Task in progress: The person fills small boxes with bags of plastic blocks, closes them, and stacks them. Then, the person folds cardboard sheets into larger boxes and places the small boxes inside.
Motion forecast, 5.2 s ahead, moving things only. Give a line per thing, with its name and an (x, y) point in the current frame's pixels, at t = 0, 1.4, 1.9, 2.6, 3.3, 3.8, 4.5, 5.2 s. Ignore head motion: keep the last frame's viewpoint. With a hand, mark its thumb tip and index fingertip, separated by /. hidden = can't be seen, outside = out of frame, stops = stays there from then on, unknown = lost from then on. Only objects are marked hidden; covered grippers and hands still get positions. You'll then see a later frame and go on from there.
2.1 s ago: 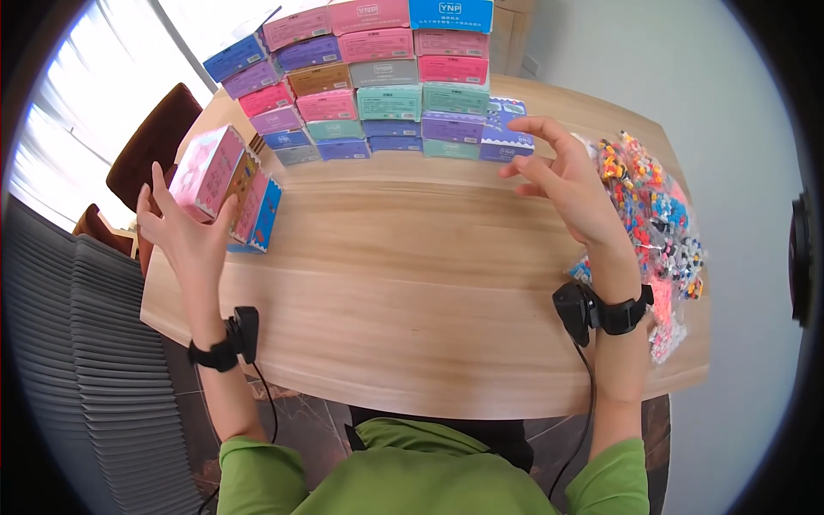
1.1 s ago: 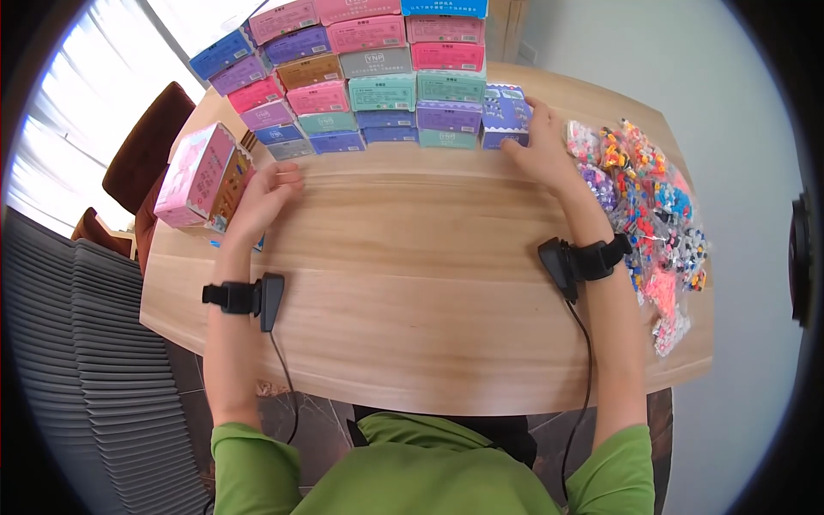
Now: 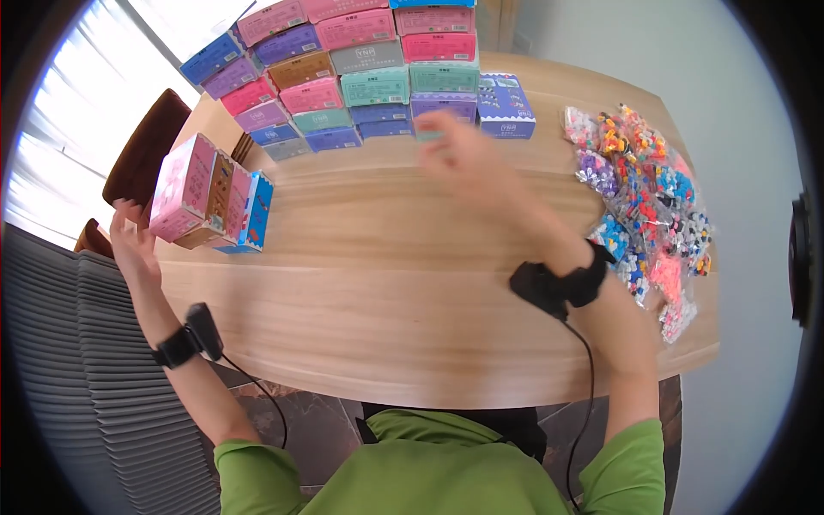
purple toy box: (505, 106) (505, 106) (505, 106) (505, 106) (499, 109) (489, 113) (555, 138) (511, 131)
left hand: (116, 211)/(126, 196) (143, 208)/(178, 192) (256, 258)/(217, 228) (240, 233)/(217, 221) (282, 166)/(265, 143) (280, 148)/(269, 132) (290, 163)/(286, 152) (462, 157)/(472, 135)
right hand: (424, 162)/(420, 127) (253, 172)/(271, 152) (258, 158)/(259, 173) (274, 202)/(278, 190) (490, 74)/(503, 55) (486, 85)/(490, 75) (546, 97)/(562, 94) (506, 86)/(506, 79)

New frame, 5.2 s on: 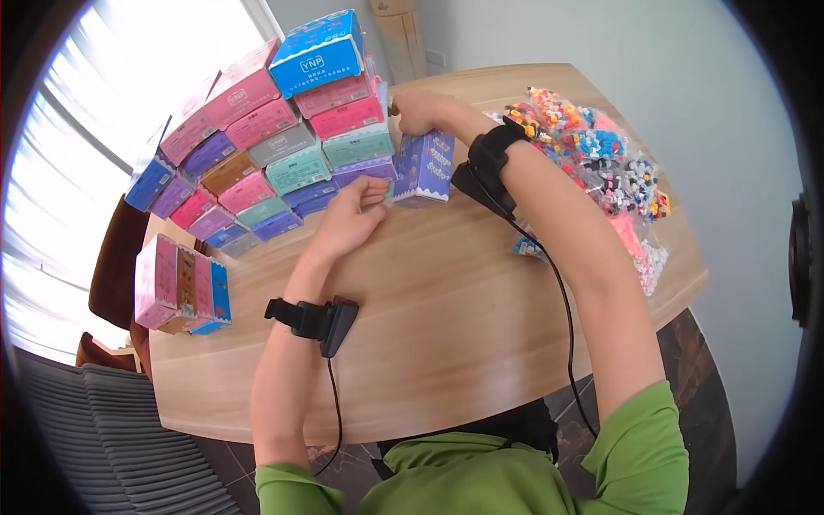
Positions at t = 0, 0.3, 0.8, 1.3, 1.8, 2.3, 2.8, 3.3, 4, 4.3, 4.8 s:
purple toy box: (424, 167) (424, 167) (382, 190) (351, 223) (348, 241) (367, 232) (364, 232) (368, 237) (349, 228) (367, 238) (359, 230)
bag of red and blue blocks: (571, 185) (571, 185) (571, 185) (571, 185) (571, 185) (572, 177) (470, 162) (424, 210) hidden hidden hidden
left hand: (380, 208)/(385, 185) (387, 204)/(391, 183) (363, 214)/(354, 189) (318, 233)/(323, 215) (313, 248)/(339, 238) (320, 244)/(340, 233) (319, 242)/(335, 230) (331, 241)/(340, 223) (313, 241)/(337, 229) (331, 240)/(332, 220) (323, 240)/(324, 221)
right hand: (403, 129)/(403, 123) (409, 123)/(394, 113) (411, 158)/(431, 138) (417, 211)/(396, 196) (381, 247)/(382, 181) (574, 196)/(575, 148) (475, 176)/(493, 150) (399, 210)/(417, 186) (363, 237)/(357, 180) (399, 171)/(403, 128) (380, 190)/(368, 177)

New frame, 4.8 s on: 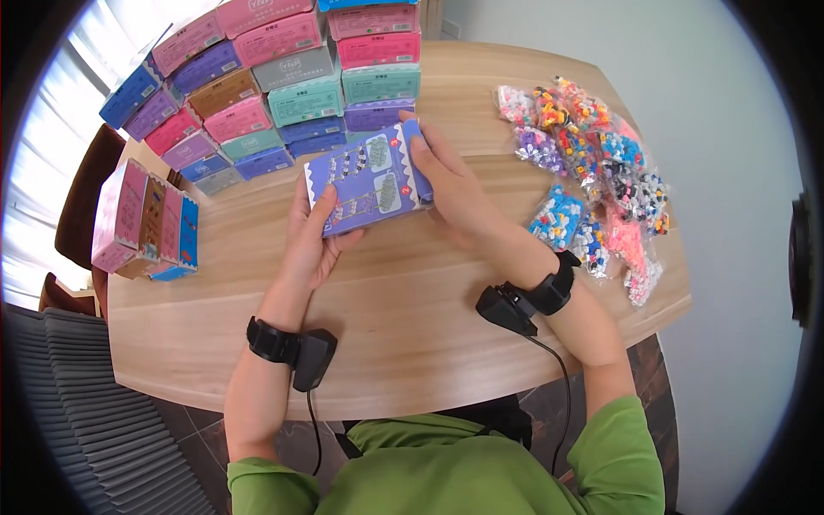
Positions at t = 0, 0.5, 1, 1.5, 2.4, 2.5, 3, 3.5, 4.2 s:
purple toy box: (368, 179) (368, 170) (70, 173) (98, 195) stops
bright blue toy box: (367, 3) (367, 3) (367, 3) (367, 3) outside outside (338, 145) (332, 165) (347, 177)
left hand: (327, 185)/(327, 162) (354, 202)/(313, 153) (83, 204)/(44, 209) (108, 207)/(71, 214) (364, 182)/(348, 116) (357, 160)/(338, 89) (303, 150)/(316, 134) (298, 172)/(327, 164) (320, 178)/(344, 169)
right hand: (411, 139)/(394, 121) (401, 155)/(413, 104) (427, 118)/(391, 107) (461, 104)/(428, 105) outside outside (416, 118)/(412, 130) (427, 187)/(430, 174) (433, 184)/(434, 126)

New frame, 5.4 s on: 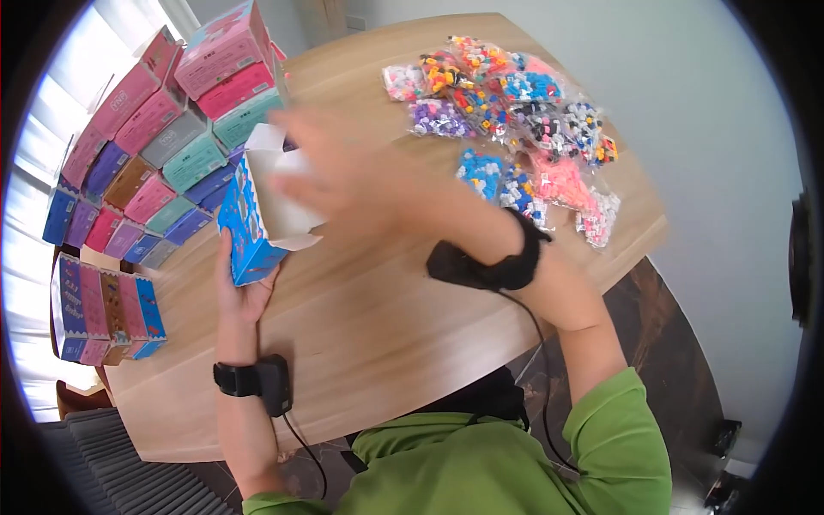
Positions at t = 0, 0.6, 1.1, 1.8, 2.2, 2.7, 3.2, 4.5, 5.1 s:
bright blue toy box: (257, 216) (270, 207) (277, 212) (264, 207) (269, 210) (276, 211) (274, 208) (106, 255) (47, 305)
bag of light blue and white blocks: (480, 173) (426, 125) (310, 147) (282, 171) hidden hidden hidden hidden hidden
left hand: (216, 236)/(248, 212) (225, 229)/(253, 208) (229, 226)/(255, 206) (221, 225)/(255, 205) (221, 227)/(255, 204) (233, 226)/(249, 207) (233, 222)/(244, 208) (122, 317)/(52, 282) unknown
right hand: (276, 187)/(276, 126) (429, 138)/(416, 96) (305, 145)/(333, 98) (273, 225)/(259, 120) (270, 219)/(251, 154) (271, 170)/(264, 151) (278, 169)/(274, 133) (257, 161)/(245, 158) outside

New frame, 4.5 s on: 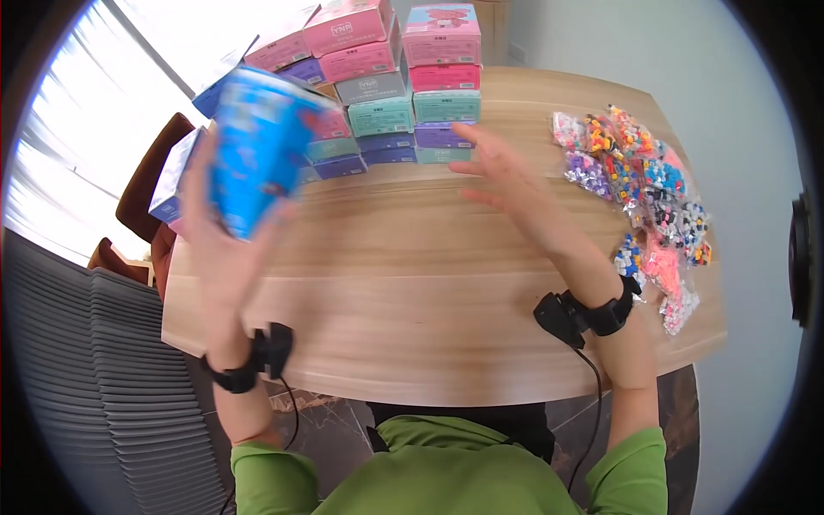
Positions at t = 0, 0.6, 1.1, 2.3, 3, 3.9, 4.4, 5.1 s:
bright blue toy box: (261, 148) (163, 159) (160, 170) stops
pink box with bear picture: (443, 35) (443, 35) (441, 35) (417, 185) (429, 191) (423, 191) (411, 193) (322, 227)
bag of purple blocks: (587, 174) (587, 174) (587, 174) (587, 174) (585, 172) (452, 179) hidden hidden
left hand: (286, 199)/(219, 132) (153, 168)/(105, 160) (420, 232)/(417, 184) (379, 189)/(405, 180) (388, 192)/(418, 187) (388, 191)/(407, 183) (387, 191)/(398, 175) (329, 253)/(292, 240)
right hand: (483, 144)/(456, 136) (539, 23)/(536, 13) (448, 10)/(461, 14) (442, 194)/(453, 127) (574, 182)/(571, 172) (457, 197)/(467, 112) (415, 210)/(430, 137) (421, 213)/(423, 166)

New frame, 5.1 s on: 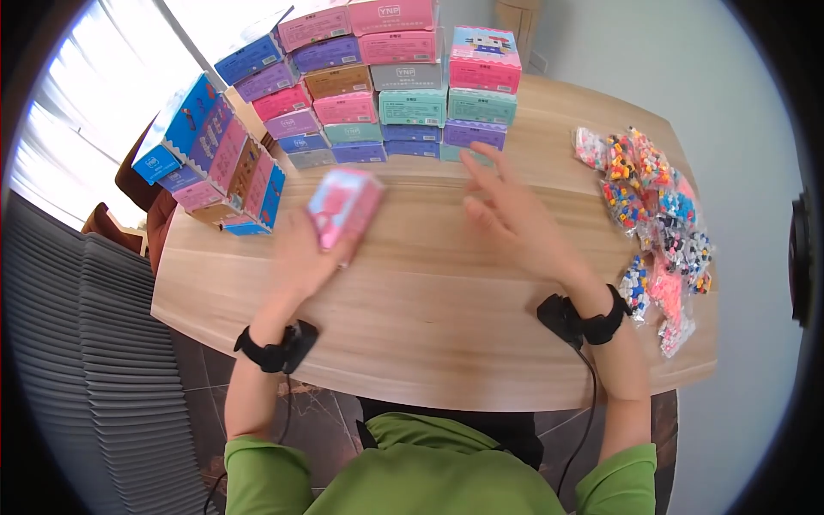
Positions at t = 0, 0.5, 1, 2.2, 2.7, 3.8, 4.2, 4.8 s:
pink box with bear picture: (344, 209) (295, 194) (302, 200) (295, 198) stops
pink box with white cat picture: (485, 59) (485, 59) (485, 59) (528, 68) (576, 110) (435, 184) (445, 188) (434, 184)
large stack of pastel boxes: (358, 84) (358, 84) (356, 84) (408, 81) stops
left hand: (350, 236)/(310, 219) (317, 217)/(287, 214) (297, 148)/(299, 135) (302, 242)/(321, 186) (378, 266)/(367, 166) (387, 181)/(426, 180) (388, 192)/(427, 193) (387, 186)/(423, 185)
right hand: (464, 206)/(465, 161) (491, 177)/(486, 158) (528, 69)/(503, 86) (534, 31)/(534, 40) (657, 69)/(635, 69) (485, 184)/(469, 148) (485, 186)/(487, 137) (627, 287)/(619, 265)

